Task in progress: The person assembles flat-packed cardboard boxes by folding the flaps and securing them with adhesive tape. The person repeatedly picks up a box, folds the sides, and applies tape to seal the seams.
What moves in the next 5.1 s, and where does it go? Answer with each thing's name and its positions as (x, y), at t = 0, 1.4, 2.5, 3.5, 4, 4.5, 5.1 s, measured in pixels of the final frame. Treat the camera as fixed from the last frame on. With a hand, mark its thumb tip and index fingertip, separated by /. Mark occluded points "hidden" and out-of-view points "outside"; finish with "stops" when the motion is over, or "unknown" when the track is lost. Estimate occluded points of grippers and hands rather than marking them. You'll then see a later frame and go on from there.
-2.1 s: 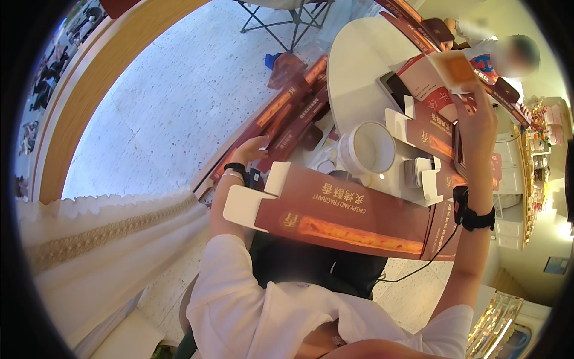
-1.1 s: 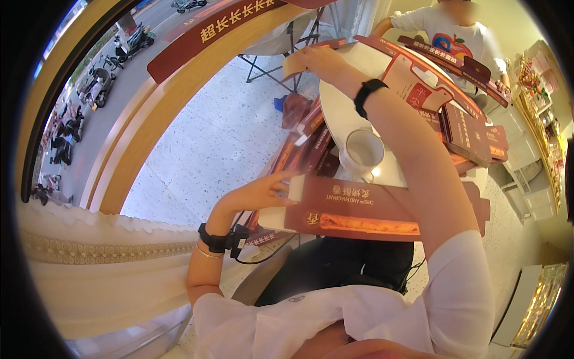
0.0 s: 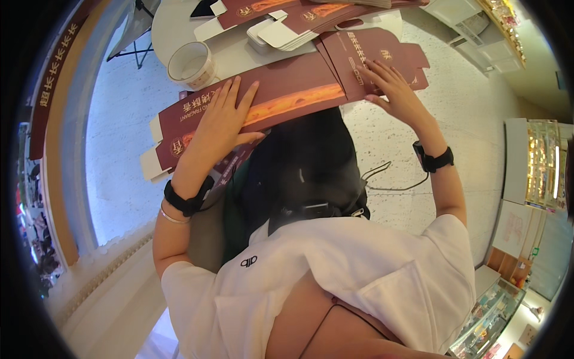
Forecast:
long maroon egg tart box: (269, 97) (197, 114) (112, 54) (361, 127) (398, 93) hidden hidden
flat maroon egg tart box: hidden (282, 141) (291, 30) (294, 52) stops
left hand: (257, 133)/(253, 83) (79, 238)/(77, 225) (72, 229)/(85, 224) (219, 189)/(220, 198) (346, 232)/(282, 63) unknown
right hand: (364, 99)/(359, 69) (326, 156)/(315, 133) (417, 59)/(410, 55) (464, 172)/(435, 85) (470, 222)/(379, 24) unknown

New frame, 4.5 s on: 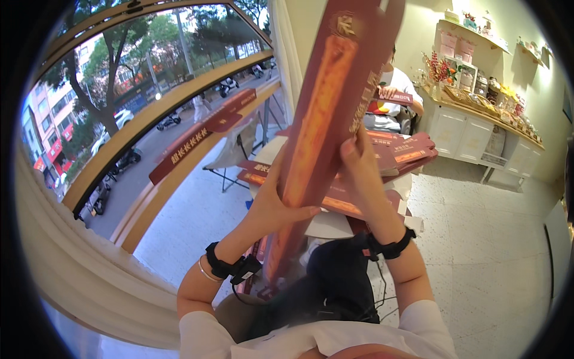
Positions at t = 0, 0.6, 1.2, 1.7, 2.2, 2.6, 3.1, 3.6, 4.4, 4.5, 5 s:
long maroon egg tart box: (321, 135) (290, 161) (283, 167) (279, 172) (279, 184) (274, 170) (288, 180) (288, 165) (236, 155) (273, 162) (359, 205)
left hand: (317, 211)/(289, 147) (259, 118)/(266, 108) (268, 153)/(272, 153) (269, 161)/(265, 166) (260, 184)/(256, 191) (268, 196)/(267, 200) (281, 208)/(280, 210) (291, 222)/(289, 227) (238, 207)/(211, 168) (264, 225)/(234, 186) (325, 265)/(302, 216)
right hand: (340, 137)/(348, 112) (312, 116)/(304, 113) (307, 132)/(300, 131) (303, 153)/(299, 151) (294, 161)/(287, 155) (298, 177)/(295, 178) (307, 178)/(303, 177) (315, 205)/(311, 197) (300, 234)/(300, 196) (304, 224)/(313, 175) (383, 202)/(384, 179)

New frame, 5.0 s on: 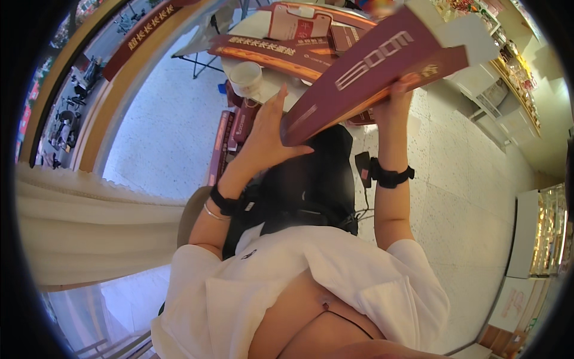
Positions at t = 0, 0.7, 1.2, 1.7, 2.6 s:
long maroon egg tart box: (359, 81) (372, 118) (395, 114) (349, 106) (365, 104)
left hand: (306, 151)/(282, 85) (305, 166)/(309, 106) (226, 102)/(214, 81) (314, 124)/(293, 72) (350, 110)/(353, 74)
right hand: (394, 84)/(395, 60) (506, 128)/(489, 69) (490, 140)/(482, 120) (407, 154)/(389, 154) (363, 128)/(374, 79)

